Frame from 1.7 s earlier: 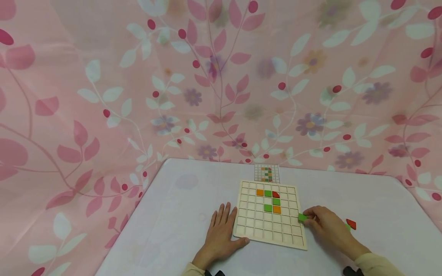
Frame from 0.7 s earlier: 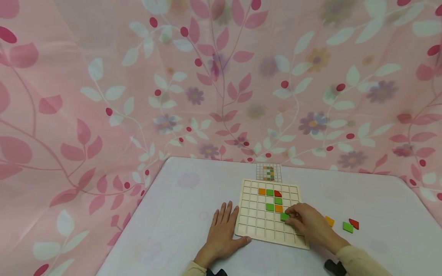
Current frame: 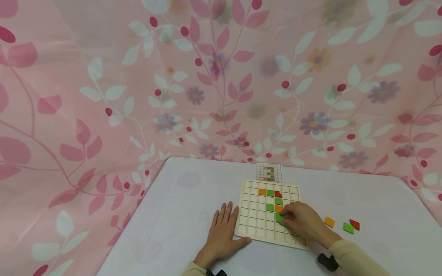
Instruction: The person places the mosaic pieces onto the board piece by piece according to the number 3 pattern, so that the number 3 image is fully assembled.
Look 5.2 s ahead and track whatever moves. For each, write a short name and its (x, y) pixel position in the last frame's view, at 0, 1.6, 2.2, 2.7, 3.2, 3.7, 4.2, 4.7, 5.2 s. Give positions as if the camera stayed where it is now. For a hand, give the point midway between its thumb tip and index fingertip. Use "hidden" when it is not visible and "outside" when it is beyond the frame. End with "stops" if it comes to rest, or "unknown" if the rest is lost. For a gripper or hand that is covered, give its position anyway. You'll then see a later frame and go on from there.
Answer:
right hand: (279, 221) (279, 223) (280, 219) (314, 220) (337, 225) (338, 226) (352, 219) (354, 224) (358, 224)

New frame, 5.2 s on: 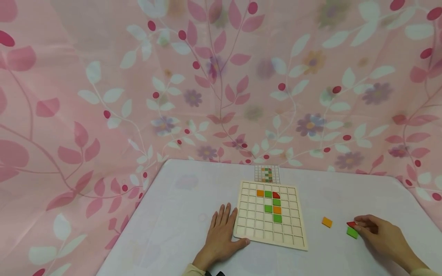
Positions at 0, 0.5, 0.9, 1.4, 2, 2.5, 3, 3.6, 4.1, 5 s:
red quarter-circle mosaic tile: (352, 224) (350, 223) (348, 220) (334, 219) (311, 220) (296, 223) (282, 224) (278, 226) stops
right hand: (355, 224) (353, 224) (352, 222) (338, 223) (316, 223) (298, 226) (283, 226) (278, 228) stops

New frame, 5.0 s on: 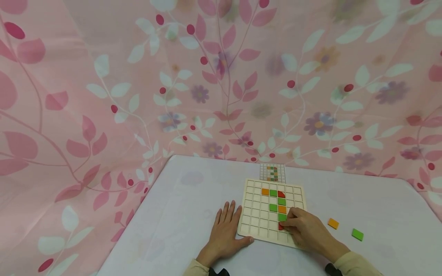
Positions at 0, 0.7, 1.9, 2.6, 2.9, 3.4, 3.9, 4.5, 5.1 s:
green square mosaic tile: (358, 235) (358, 235) hidden (361, 237) (365, 234) (365, 235) (364, 234) (344, 229) (320, 224)
right hand: (282, 229) (283, 228) (329, 224) (356, 232) (363, 234) (366, 238) (366, 238) (346, 230) (321, 227)

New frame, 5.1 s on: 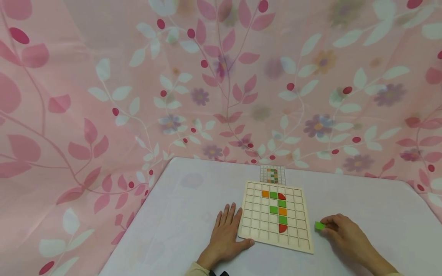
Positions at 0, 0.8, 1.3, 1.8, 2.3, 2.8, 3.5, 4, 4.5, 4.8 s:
green square mosaic tile: (320, 226) (295, 224) (288, 222) (278, 225) (275, 227) stops
right hand: (322, 229) (295, 228) (287, 225) (277, 228) (274, 230) (274, 230) (272, 231) (276, 226) (308, 219) (320, 220)

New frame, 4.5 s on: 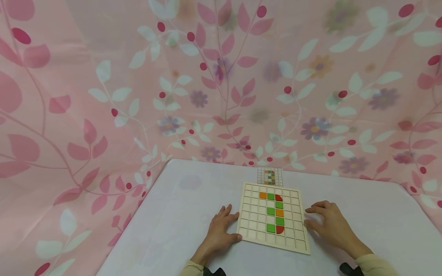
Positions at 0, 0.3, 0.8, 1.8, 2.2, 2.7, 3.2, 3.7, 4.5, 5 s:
orange square mosaic tile: (330, 226) (330, 226) (330, 227) (331, 226) (330, 227) (318, 226) (304, 224) (290, 221) (270, 227) (264, 227)
right hand: (304, 220) (317, 221) (330, 229) (332, 227) (330, 229) (318, 228) (304, 226) (290, 223) (269, 230) (261, 231)

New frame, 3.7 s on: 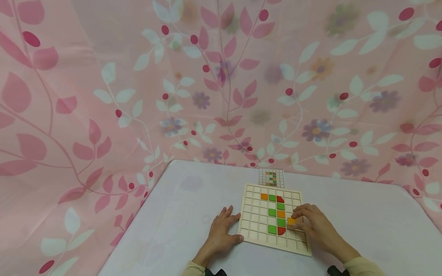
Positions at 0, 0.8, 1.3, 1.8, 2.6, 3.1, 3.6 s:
orange square mosaic tile: (291, 222) (271, 228) (265, 228) (263, 227) (263, 227) (262, 227) hidden
right hand: (292, 225) (270, 231) (263, 232) stops

